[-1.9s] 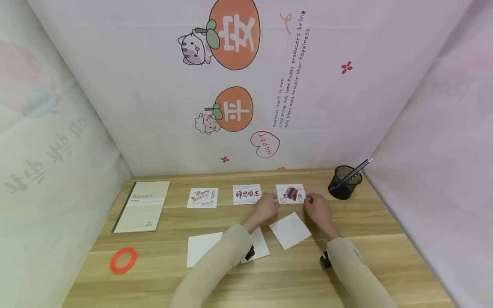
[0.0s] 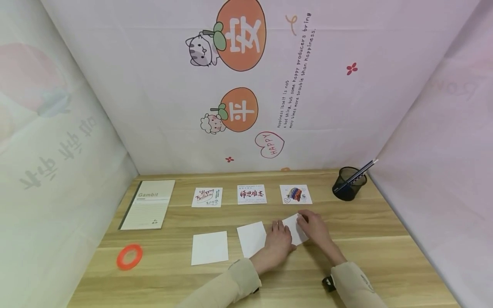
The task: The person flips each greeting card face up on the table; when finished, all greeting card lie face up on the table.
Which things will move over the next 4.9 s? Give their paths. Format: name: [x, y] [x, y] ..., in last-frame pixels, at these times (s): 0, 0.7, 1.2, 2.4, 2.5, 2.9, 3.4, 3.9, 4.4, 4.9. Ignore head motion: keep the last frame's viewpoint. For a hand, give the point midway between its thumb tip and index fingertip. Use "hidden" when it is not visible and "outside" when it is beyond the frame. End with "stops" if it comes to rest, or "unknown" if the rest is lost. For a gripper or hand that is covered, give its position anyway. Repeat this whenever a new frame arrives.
white greeting card with bold red 生日快樂 text: [294, 230] [297, 233] [298, 233] [297, 226] [297, 225] [298, 221] [297, 220] [296, 218] [298, 217] [299, 212]
left hand: [295, 238] [299, 239] [300, 239] [293, 233] [293, 231] [293, 227] [292, 222] [290, 216] [286, 210] [287, 212]
right hand: [304, 215] [309, 215] [313, 216] [320, 215] [321, 216] stops

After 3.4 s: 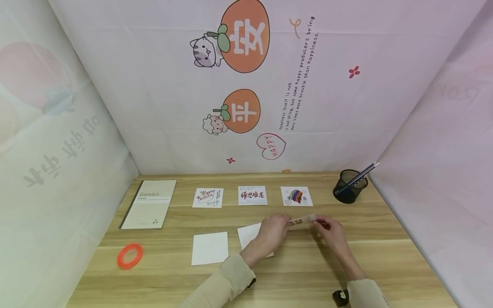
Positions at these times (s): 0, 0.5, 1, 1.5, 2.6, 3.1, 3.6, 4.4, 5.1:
white greeting card with bold red 生日快樂 text: [298, 222] [297, 220] [298, 219] [300, 214] [300, 219] [300, 225] [303, 228] stops
left hand: [293, 223] [291, 217] [287, 212] [288, 213] [293, 225] [292, 234] [295, 236] [282, 226] [257, 243]
right hand: [319, 221] [318, 221] [320, 221] [322, 221] [322, 221] [322, 229] [324, 233] [321, 229] [295, 225]

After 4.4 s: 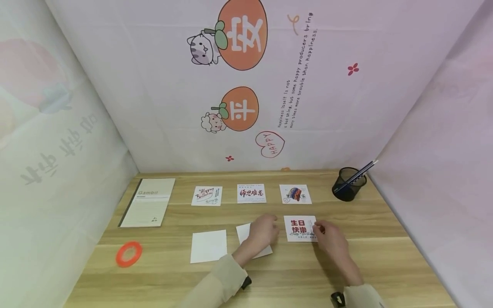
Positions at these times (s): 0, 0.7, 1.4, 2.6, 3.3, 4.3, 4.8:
dark greeting card with flowers: [253, 240] [254, 240] [254, 240] [256, 242] [260, 235] [259, 227] [259, 227]
left hand: [281, 225] [256, 241] [254, 245] [258, 249] [256, 248] [252, 235] [251, 233]
right hand: [320, 227] [293, 224] [270, 226] [273, 226] [279, 224] stops

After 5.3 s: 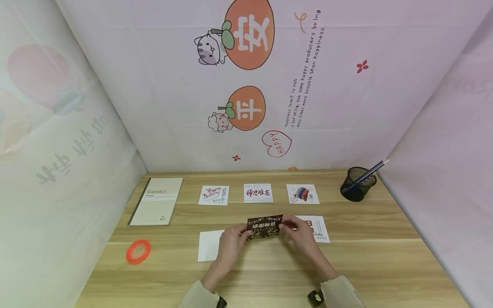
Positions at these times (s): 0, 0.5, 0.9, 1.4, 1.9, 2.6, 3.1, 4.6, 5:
left hand: [256, 231] [254, 230] [249, 225] [250, 230] [249, 229] [255, 238] [256, 237] [212, 248] [214, 250]
right hand: [285, 224] [283, 229] [282, 228] [280, 226] [277, 231] [278, 233] [279, 236] [249, 236] [233, 237]

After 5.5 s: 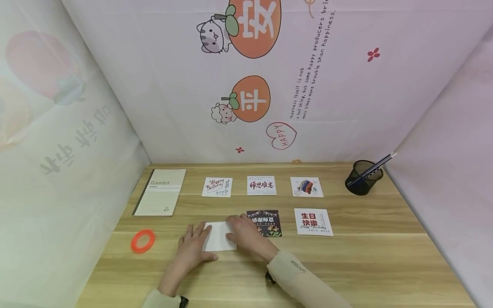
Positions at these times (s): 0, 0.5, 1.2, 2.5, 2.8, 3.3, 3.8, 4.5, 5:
beige greeting card: [220, 236] [218, 239] [218, 241] [218, 226] [217, 225] [216, 223] [218, 219] stops
left hand: [219, 242] [219, 242] [219, 243] [211, 233] [208, 228] [207, 225] [203, 217] [205, 219] [206, 220]
right hand: [231, 228] [230, 230] [229, 230] [235, 226] [234, 223] [236, 221] [239, 219] [239, 216] [236, 219]

